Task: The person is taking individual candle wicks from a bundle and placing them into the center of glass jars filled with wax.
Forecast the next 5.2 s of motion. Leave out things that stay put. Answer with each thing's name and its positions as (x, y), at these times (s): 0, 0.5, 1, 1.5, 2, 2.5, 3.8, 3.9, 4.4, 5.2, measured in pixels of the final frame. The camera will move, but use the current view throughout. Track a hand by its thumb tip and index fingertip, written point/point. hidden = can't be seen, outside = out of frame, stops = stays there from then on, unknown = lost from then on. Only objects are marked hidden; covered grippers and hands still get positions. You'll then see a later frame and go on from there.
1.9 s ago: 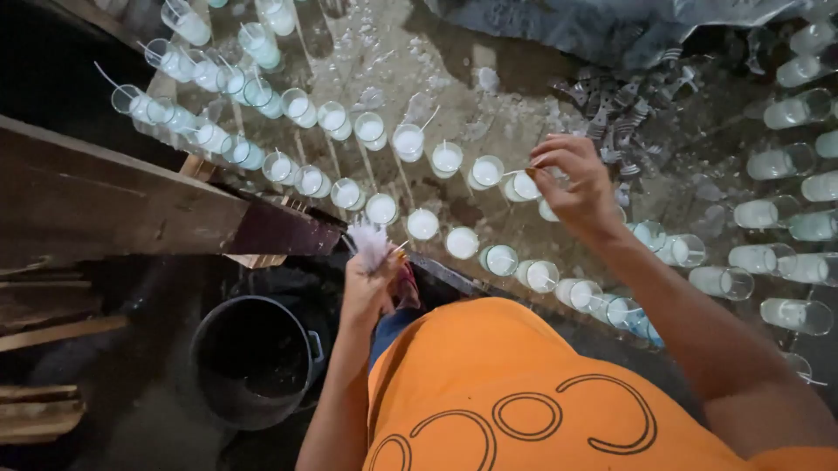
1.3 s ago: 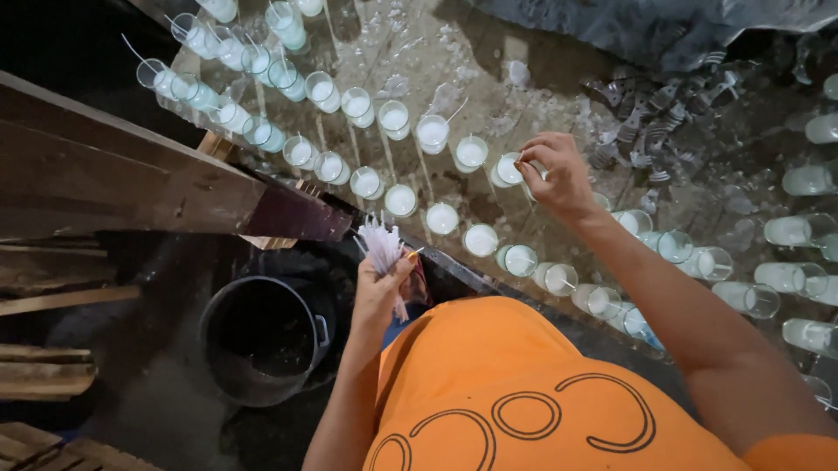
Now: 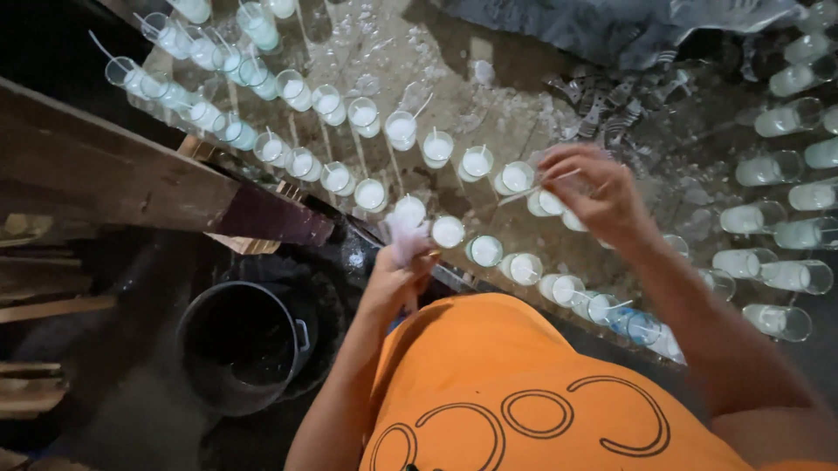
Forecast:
bundle of white wicks: (407, 238) (391, 245) (426, 262) (456, 294) (443, 322) (502, 315) (470, 359) (478, 352) (541, 324) (512, 335)
single white wick: (537, 187) (530, 168) stops
single white wick: hidden hidden hidden (484, 297) (481, 336) (559, 331) (579, 191) (573, 195) stops
single white wick: hidden hidden hidden hidden hidden hidden hidden hidden (641, 338) (648, 245)
left hand: (432, 258)/(433, 260) (415, 258)/(412, 262) (447, 279)/(447, 278) (477, 318)/(477, 324) (463, 345)/(463, 351) (531, 333)/(531, 334) (494, 364)/(491, 374) (505, 356)/(507, 372) (575, 334)/(574, 344) (549, 341)/(540, 347)
right hand: (542, 190)/(543, 185) (524, 168)/(529, 168) (508, 202)/(508, 191) (492, 306)/(490, 304) (483, 336)/(481, 327) (568, 318)/(566, 316) (569, 185)/(574, 185) (571, 193)/(577, 177) (616, 310)/(617, 310) (635, 219)/(643, 222)

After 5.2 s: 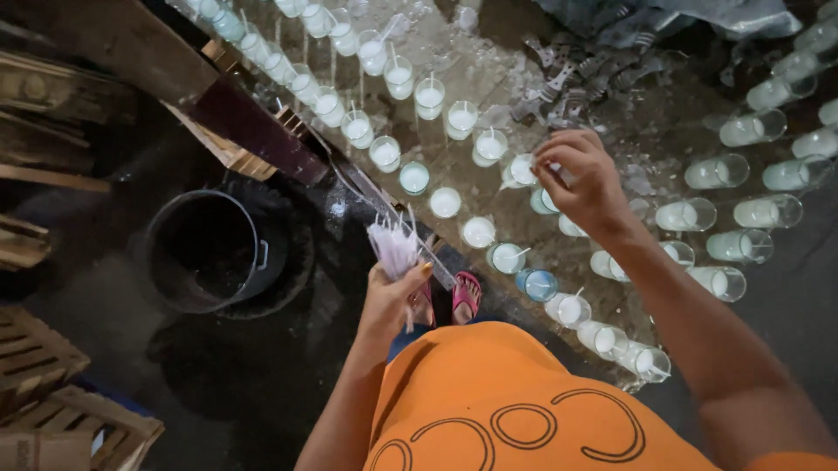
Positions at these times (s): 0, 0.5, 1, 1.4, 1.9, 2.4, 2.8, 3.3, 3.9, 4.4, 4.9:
bundle of white wicks: (395, 253) (365, 209) (420, 226) (431, 221) (413, 231) (414, 239) (430, 238) (451, 239) (458, 247) (460, 246) (423, 238)
single white wick: (521, 178) (496, 203) (494, 215) (509, 224) (540, 160) (527, 162) stops
single white wick: hidden hidden hidden hidden hidden hidden hidden (476, 238) (508, 235) (526, 240) (572, 213)
left hand: (428, 266)/(419, 271) (414, 208)/(421, 201) (460, 244)/(455, 253) (466, 242)/(463, 246) (441, 248)/(429, 241) (436, 256)/(431, 262) (457, 262)/(446, 262) (479, 273)/(471, 256) (489, 274)/(485, 259) (489, 268)/(492, 270) (457, 250)/(464, 254)
right hand: (534, 166)/(538, 169) (522, 193)/(522, 195) (508, 213)/(503, 212) (517, 216)/(518, 220) (543, 158)/(547, 162) (525, 157)/(536, 161) (513, 186)/(518, 164) (478, 256)/(473, 248) (488, 264)/(489, 268) (516, 251)/(518, 259) (557, 228)/(558, 226)

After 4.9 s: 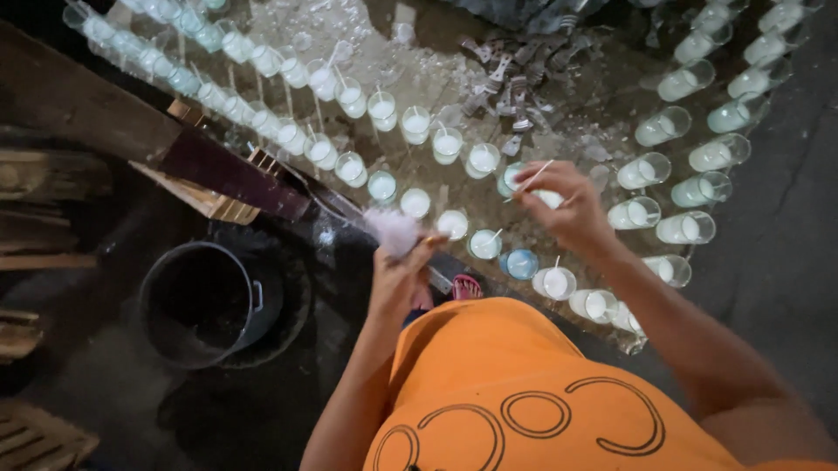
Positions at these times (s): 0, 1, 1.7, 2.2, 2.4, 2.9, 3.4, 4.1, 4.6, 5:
bundle of white wicks: (395, 233) (418, 222) (403, 244) (441, 227) (442, 222) (410, 245) (423, 263) (475, 362) (494, 440) (570, 402)
single white wick: (529, 181) (538, 168) (519, 168) stops
single white wick: hidden hidden hidden (496, 210) (505, 215) (568, 183) (557, 189) (547, 179) stops
single white wick: hidden hidden hidden hidden hidden hidden hidden (501, 362) (542, 469) (643, 413)
left hand: (430, 238)/(438, 240) (452, 237)/(447, 239) (436, 250)/(431, 249) (474, 242)/(472, 243) (478, 233)/(475, 237) (436, 263)/(430, 267) (452, 276)/(444, 271) (509, 381)/(507, 385) (535, 454)/(536, 464) (609, 414)/(616, 419)
right hand: (519, 198)/(519, 196) (539, 164)/(543, 165) (517, 161)/(521, 166) (489, 219)/(487, 213) (520, 208)/(520, 206) (569, 183)/(570, 182) (554, 189)/(560, 188) (504, 363)/(503, 361) (544, 444)/(543, 441) (628, 405)/(627, 402)

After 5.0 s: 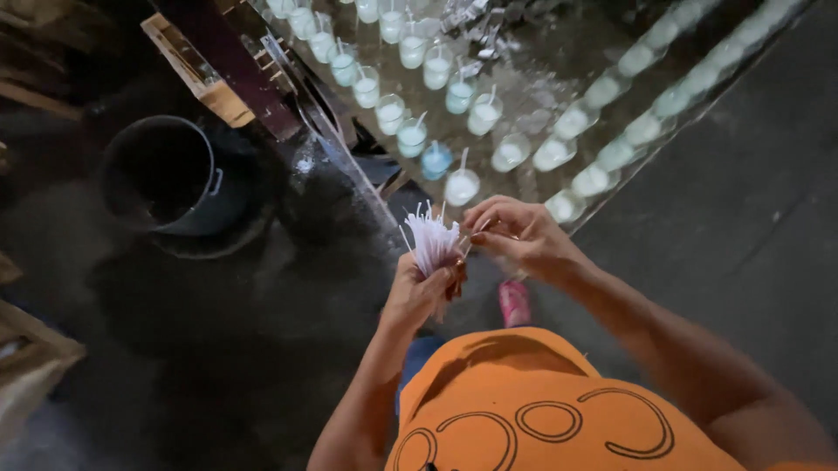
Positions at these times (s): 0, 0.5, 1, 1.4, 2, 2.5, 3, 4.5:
bundle of white wicks: (432, 243) (488, 245) (520, 224) (508, 250) (520, 255) (558, 223) (615, 203) (639, 221)
single white wick: (477, 232) (586, 191) (577, 187) (573, 143) (543, 154) (545, 158) stops
single white wick: hidden hidden hidden hidden hidden hidden (655, 185) (679, 156)
left hand: (460, 270)/(462, 273) (524, 243)/(525, 250) (559, 220)/(559, 242) (539, 255)/(532, 260) (550, 254)/(544, 256) (595, 230)/(591, 234) (649, 210)/(645, 210) (679, 208)/(673, 227)
right hand: (472, 238)/(473, 238) (597, 167)/(604, 176) (576, 192)/(568, 189) (568, 144)/(570, 140) (540, 158)/(544, 155) (588, 179)/(582, 178) (654, 196)/(647, 197) (670, 161)/(667, 164)

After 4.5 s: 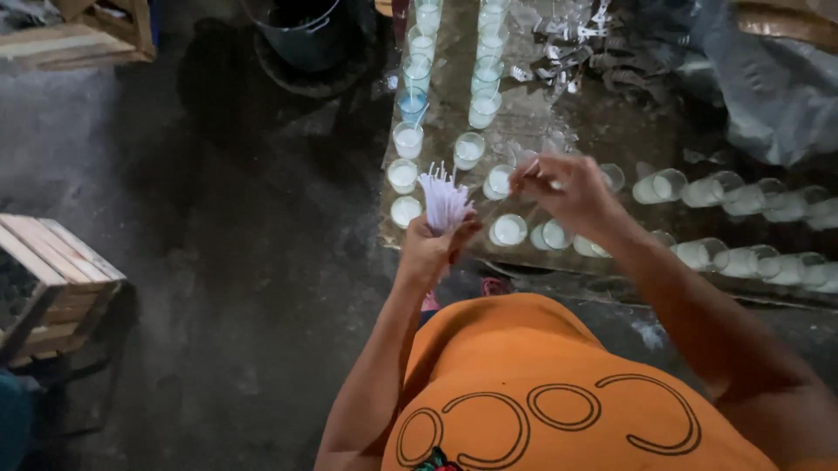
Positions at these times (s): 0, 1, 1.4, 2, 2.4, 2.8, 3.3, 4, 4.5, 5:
bundle of white wicks: (444, 205) (444, 259) (459, 243) (443, 240) (405, 251) (392, 281) (407, 277) (474, 255) (462, 249) (536, 235)
single white wick: hidden hidden (482, 236) (501, 227) (485, 212) (464, 216) stops
single white wick: hidden hidden hidden hidden hidden hidden hidden (498, 234) (572, 205) (583, 221)
left hand: (484, 221)/(469, 236) (471, 270)/(467, 273) (481, 268)/(482, 268) (483, 248)/(477, 254) (447, 253)/(440, 257) (424, 286)/(417, 293) (434, 292)/(430, 292) (513, 267)/(496, 269) (495, 261)/(493, 267) (581, 245)/(569, 261)
right hand: (519, 185)/(514, 185) (511, 174)/(508, 163) (486, 242)/(484, 235) (518, 213)/(515, 211) (486, 216)/(482, 218) (460, 216)/(465, 214) (461, 223)/(461, 215) (495, 238)/(494, 234) (601, 177)/(594, 178) (585, 238)/(574, 227)

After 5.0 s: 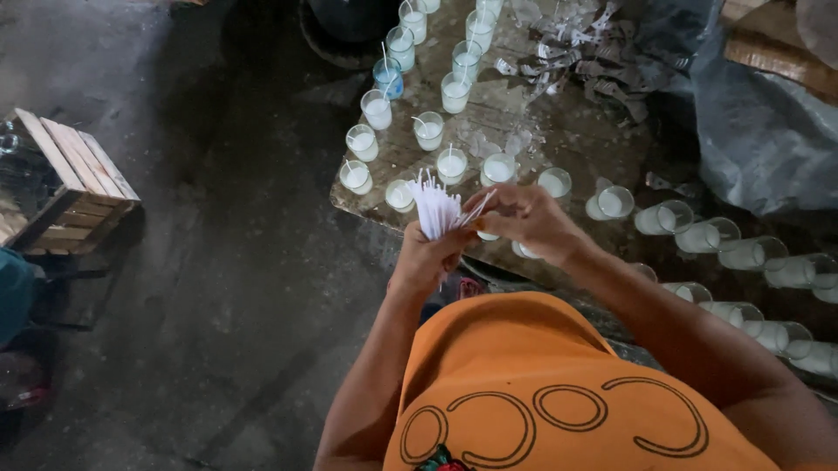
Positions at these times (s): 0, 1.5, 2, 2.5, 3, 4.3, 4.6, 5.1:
bundle of white wicks: (436, 212) (390, 244) (419, 227) (396, 233) (400, 237) (470, 305) (485, 323) (457, 298)
single white wick: (478, 207) (445, 206) stops
single white wick: hidden (424, 240) (467, 219) (506, 158) stops
single white wick: hidden hidden hidden hidden hidden (555, 255) (504, 220) (484, 224)
left hand: (478, 232)/(461, 243) (424, 257)/(424, 267) (450, 238)/(446, 262) (422, 245)/(420, 254) (426, 254)/(422, 254) (508, 318)/(507, 329) (515, 335)/(515, 346) (489, 303)/(486, 317)
right hand: (474, 223)/(470, 211) (444, 228)/(438, 211) (475, 203)/(473, 199) (507, 153)/(510, 155) (497, 169)/(501, 160) (549, 260)/(550, 259) (504, 218)/(509, 217) (477, 221)/(486, 220)

